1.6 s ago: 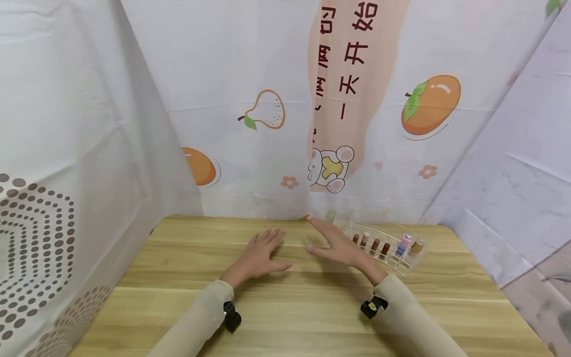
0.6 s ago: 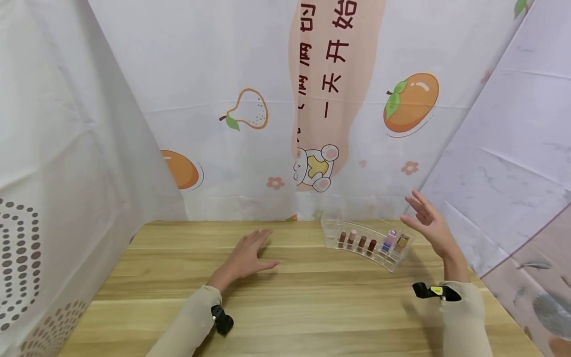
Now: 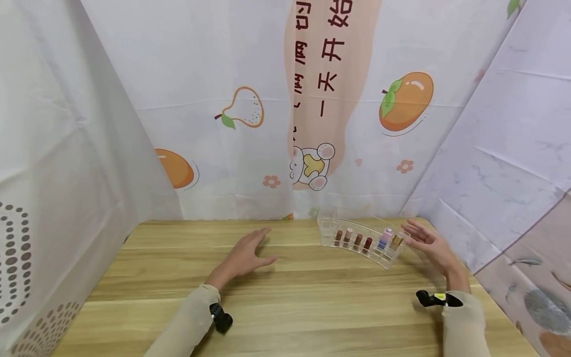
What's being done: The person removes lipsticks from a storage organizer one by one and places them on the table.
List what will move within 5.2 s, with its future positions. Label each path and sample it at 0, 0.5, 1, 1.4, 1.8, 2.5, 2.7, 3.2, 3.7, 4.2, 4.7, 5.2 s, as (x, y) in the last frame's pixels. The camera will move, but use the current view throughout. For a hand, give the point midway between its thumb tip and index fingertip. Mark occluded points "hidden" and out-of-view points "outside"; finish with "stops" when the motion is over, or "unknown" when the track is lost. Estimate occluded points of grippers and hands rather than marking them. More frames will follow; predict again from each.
left hand: (271, 244) (287, 237) (307, 222) (322, 215) (334, 221) (339, 228) (339, 229) (341, 232) stops

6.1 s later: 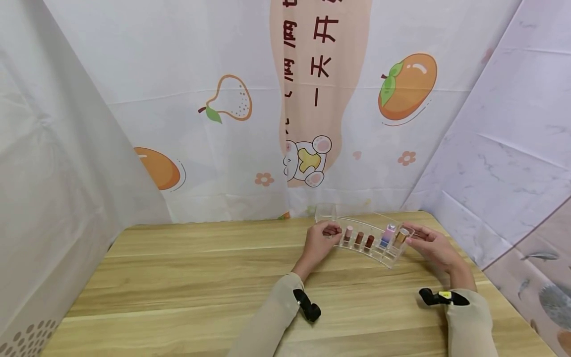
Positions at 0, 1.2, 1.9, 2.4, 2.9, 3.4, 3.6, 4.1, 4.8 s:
brown lipstick: (338, 234) (334, 228) (321, 221) (303, 216) (293, 213) (278, 212) (272, 213) (264, 216) (259, 218)
left hand: (340, 233) (335, 227) (323, 221) (304, 214) (293, 210) (278, 210) (271, 210) (262, 214) (257, 215)

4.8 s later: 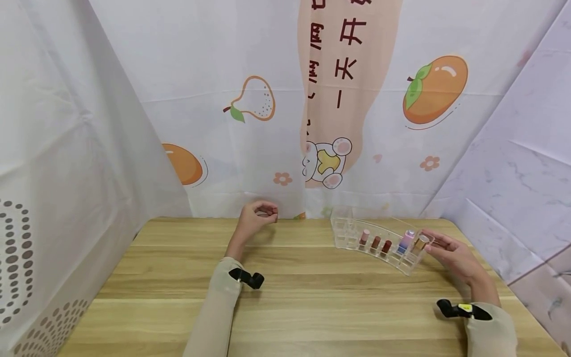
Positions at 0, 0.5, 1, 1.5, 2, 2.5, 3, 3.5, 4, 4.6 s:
brown lipstick: (276, 216) (270, 218) (267, 222) stops
left hand: (274, 214) (269, 215) (266, 218) (266, 221) (265, 222) (264, 223) (263, 222) (263, 222) (263, 222) (262, 215)

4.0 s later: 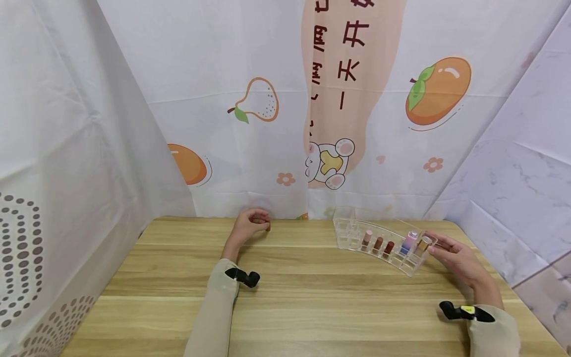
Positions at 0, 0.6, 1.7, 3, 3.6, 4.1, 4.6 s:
left hand: (266, 222) (264, 215) (303, 197) (365, 226) (369, 234) stops

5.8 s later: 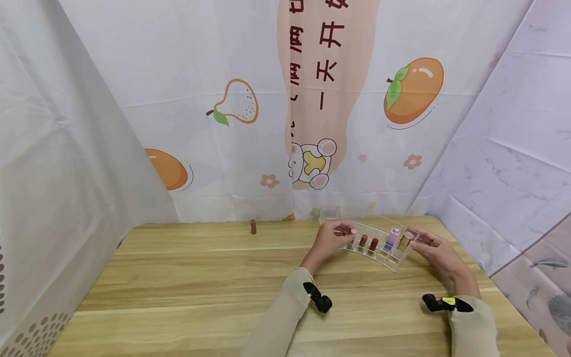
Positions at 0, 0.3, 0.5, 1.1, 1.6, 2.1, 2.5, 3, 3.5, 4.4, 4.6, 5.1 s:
lipstick with pink cap: (352, 237) (352, 237) (352, 238) (352, 236) (350, 233) (346, 230) (341, 230) (337, 228) (322, 223) (270, 215) (263, 215) (244, 213)
left hand: (355, 234) (355, 234) (355, 234) (355, 233) (353, 229) (349, 227) (344, 225) (341, 224) (325, 219) (271, 211) (262, 211) (243, 210)

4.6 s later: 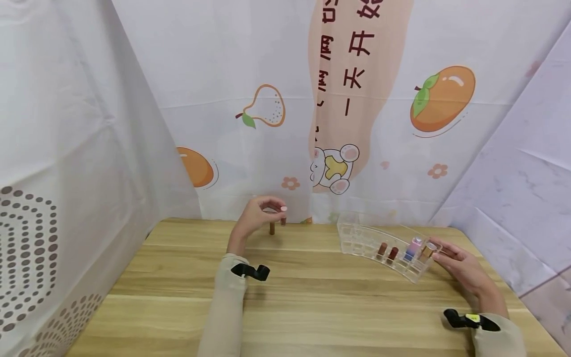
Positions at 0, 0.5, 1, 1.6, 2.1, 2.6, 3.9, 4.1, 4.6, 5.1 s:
lipstick with pink cap: (284, 216) (266, 213) (262, 216) (263, 222) (264, 223) stops
left hand: (283, 212) (264, 210) (260, 213) (261, 218) (262, 221) stops

